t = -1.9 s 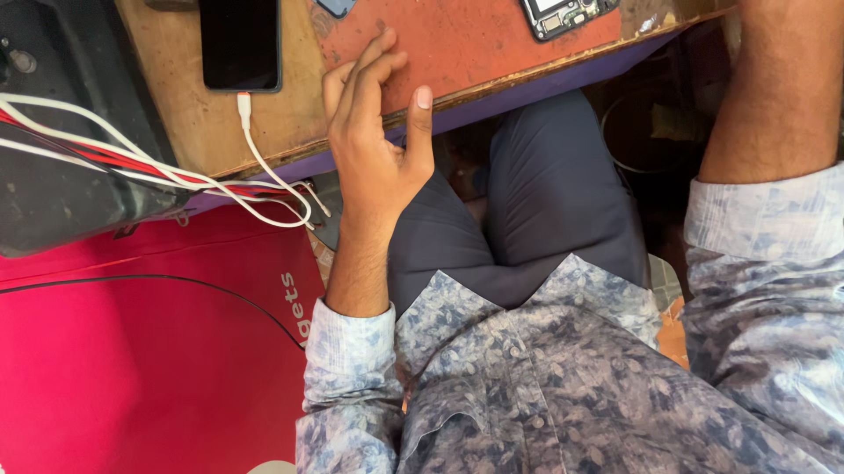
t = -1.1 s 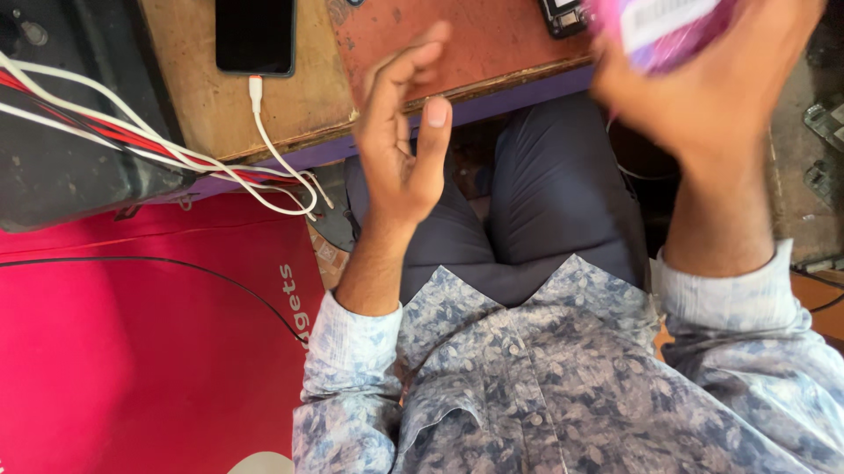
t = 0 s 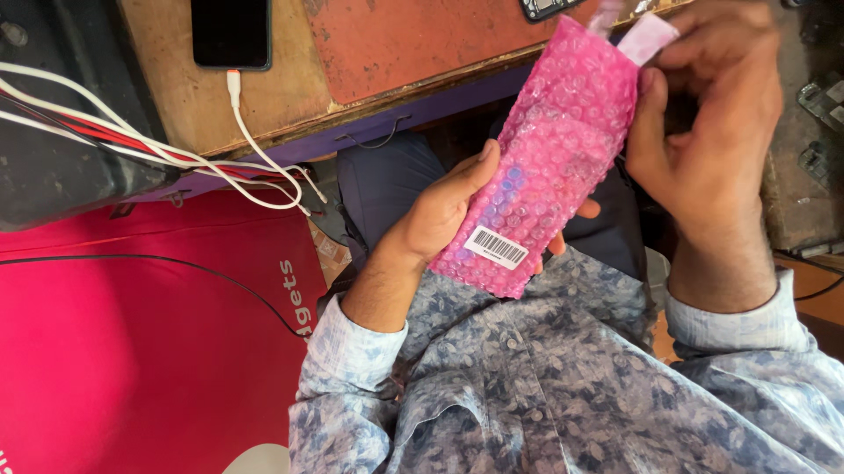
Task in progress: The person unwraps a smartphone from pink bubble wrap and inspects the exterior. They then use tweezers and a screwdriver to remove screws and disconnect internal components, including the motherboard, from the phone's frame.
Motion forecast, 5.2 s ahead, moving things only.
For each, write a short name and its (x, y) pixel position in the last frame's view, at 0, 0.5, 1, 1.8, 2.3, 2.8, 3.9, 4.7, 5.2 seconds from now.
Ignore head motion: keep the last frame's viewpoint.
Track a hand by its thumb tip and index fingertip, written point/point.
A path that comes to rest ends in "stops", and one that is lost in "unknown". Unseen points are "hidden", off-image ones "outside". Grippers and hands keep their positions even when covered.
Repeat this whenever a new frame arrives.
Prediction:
pink bubble wrap pouch: (543, 158) (535, 196) (521, 200) (561, 90) (449, 116) (521, 163) (561, 209) (543, 200) (538, 196)
black phone screen assembly: hidden hidden hidden hidden (647, 58) (667, 74) (652, 126) (625, 151) (622, 147)
left hand: (492, 141)/(571, 156) (503, 163)/(547, 207) (500, 163)/(539, 197) (414, 103)/(410, 135) (303, 108)/(329, 100) (334, 105)/(474, 160) (596, 249)/(558, 140) (583, 220)/(518, 139) (579, 208)/(510, 149)
right hand: (658, 72)/(676, 55) (622, 147)/(609, 141) (593, 178)/(577, 152) (686, 62)/(679, 61) (761, 27)/(733, 37) (770, 38)/(755, 50) (711, 118)/(703, 39) (742, 169)/(708, 102) (691, 167)/(714, 93)

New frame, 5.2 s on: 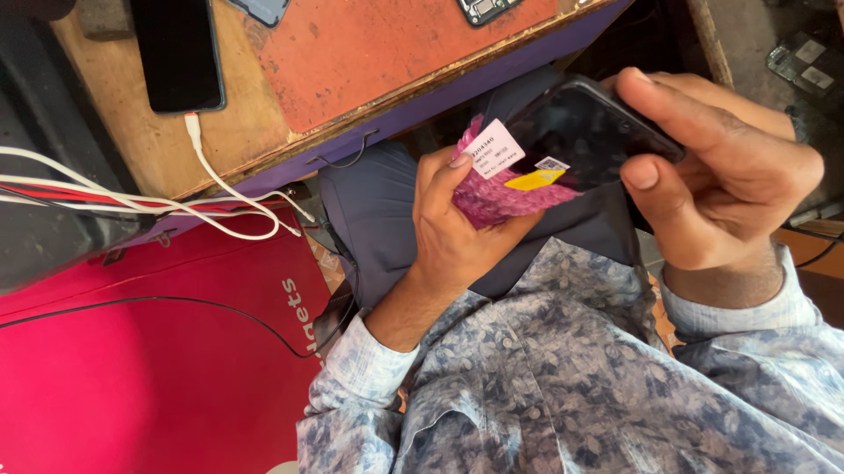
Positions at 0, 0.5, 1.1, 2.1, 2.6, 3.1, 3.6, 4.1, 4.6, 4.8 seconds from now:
pink bubble wrap pouch: (498, 198) (500, 210) (502, 200) (492, 174) (482, 253) (502, 225) (485, 245) (495, 281) (441, 196) (390, 122)
black phone screen assembly: (567, 142) (542, 151) (531, 164) (523, 215) (540, 142) (585, 125) (642, 120) (587, 137) (651, 113) (634, 119)
left hand: (544, 202)/(458, 158) (540, 203)/(446, 163) (538, 195)/(442, 179) (515, 199)/(424, 206) (439, 247)/(565, 206) (453, 227)/(560, 212) (469, 211)/(493, 241) (481, 216)/(585, 191) (405, 162)/(424, 118) (407, 177)/(406, 148)
right hand: (630, 156)/(639, 82) (618, 153)/(689, 117) (605, 168)/(641, 160) (591, 231)/(621, 207) (616, 171)/(661, 85) (657, 99)/(667, 88) (726, 65)/(726, 51) (666, 65)/(652, 60) (707, 49)/(699, 43) (698, 52)/(693, 48)

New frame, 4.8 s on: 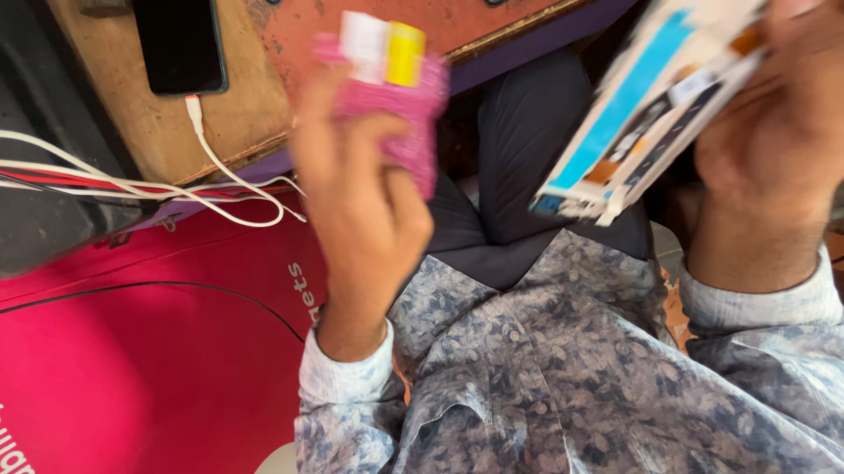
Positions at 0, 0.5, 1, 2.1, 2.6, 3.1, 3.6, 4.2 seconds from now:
pink bubble wrap pouch: (393, 105) (465, 288) (465, 288) (465, 288) (465, 288) (458, 194) (391, 176) (371, 181)
black phone screen assembly: (653, 105) (551, 173) (432, 182) (439, 167) (440, 167) (455, 109) (528, 158) (549, 161)
left hand: (410, 164)/(409, 134) (501, 238)/(592, 167) (449, 274)/(478, 114) (456, 252)/(482, 107) (451, 250)/(476, 114) (529, 205)/(443, 105) (544, 185)/(425, 145) (538, 183)/(430, 155)
right hand: (727, 33)/(721, 28) (579, 85)/(564, 74) (547, 333)/(546, 236) (536, 300)/(525, 229) (541, 289)/(517, 225) (537, 253)/(546, 161) (589, 186)/(649, 118) (608, 179)/(673, 118)

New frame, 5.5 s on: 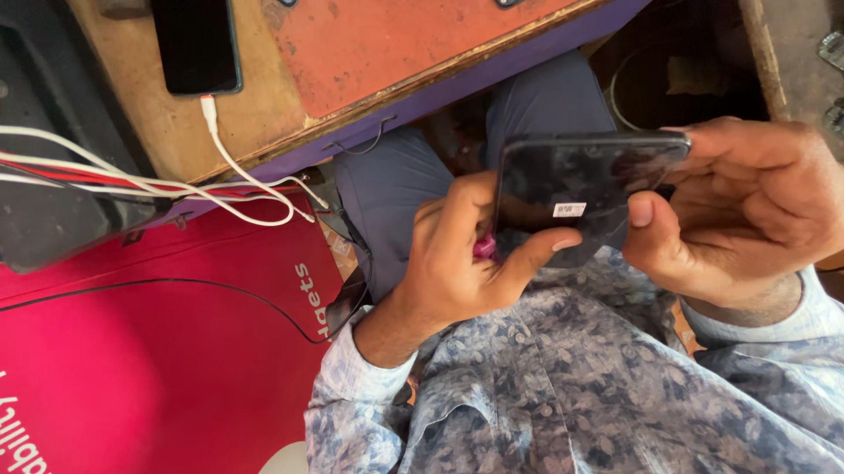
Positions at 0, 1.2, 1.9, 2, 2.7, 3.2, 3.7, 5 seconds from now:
pink bubble wrap pouch: (484, 246) (479, 244) (486, 298) (486, 298) (529, 298) stops
black phone screen assembly: (578, 195) (565, 195) (563, 191) (563, 190) (544, 211) (539, 231) (528, 246) (540, 202)
left hand: (572, 243)/(519, 187) (528, 214)/(519, 196) (509, 198)/(518, 191) (512, 201)/(519, 194) (463, 214)/(556, 192) (450, 225)/(555, 199) (447, 199)/(530, 207) (450, 174)/(577, 188)
right hand: (638, 192)/(700, 122) (648, 163)/(673, 116) (640, 127)/(647, 96) (642, 129)/(648, 97) (615, 164)/(618, 134) (600, 197)/(642, 186) (561, 278)/(592, 238) (610, 138)/(618, 83)

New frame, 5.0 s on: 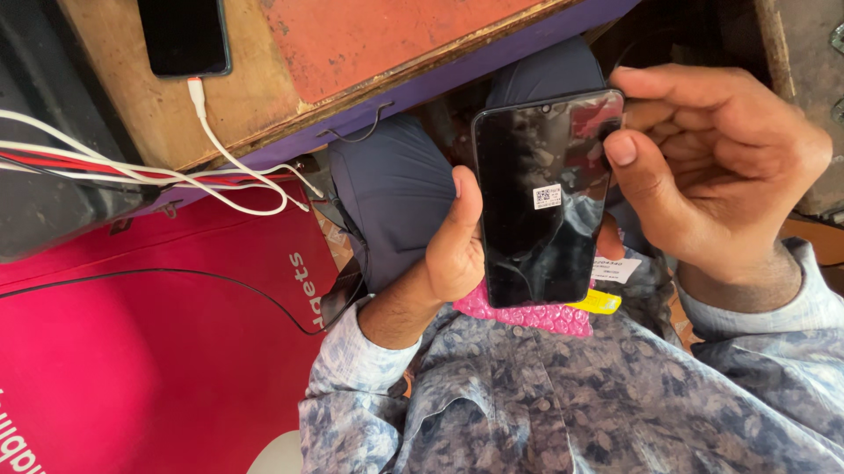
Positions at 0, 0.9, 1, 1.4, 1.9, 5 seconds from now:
pink bubble wrap pouch: (527, 315) (527, 315) (527, 315) (473, 232) (509, 188) hidden
black phone screen assembly: (545, 198) (548, 189) (563, 182) (726, 98) (756, 88) hidden
left hand: (452, 168)/(583, 183) (456, 163)/(581, 164) (450, 159)/(559, 142) (528, 174)/(506, 124) (503, 178)/(505, 139) outside
right hand: (621, 131)/(630, 73) (600, 141)/(596, 139) (614, 135)/(615, 134) (750, 105)/(754, 92) (752, 95)/(757, 86) unknown

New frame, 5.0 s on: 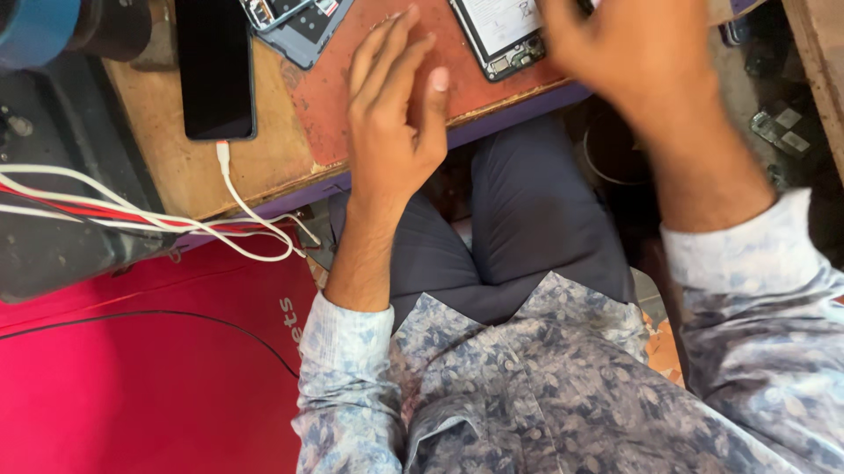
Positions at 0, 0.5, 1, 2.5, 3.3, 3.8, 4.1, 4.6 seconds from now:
opened phone with exposed battery and motherboard: (501, 29) (510, 35) (520, 41) (450, 199) (431, 200) (458, 214) (459, 209) (461, 200)
left hand: (440, 72)/(428, 37) (399, 101)/(400, 81) (403, 106)/(396, 75) (446, 243)/(459, 195) (470, 220)/(431, 184) (417, 247)/(448, 184) (396, 232)/(455, 177) (397, 212)/(465, 170)

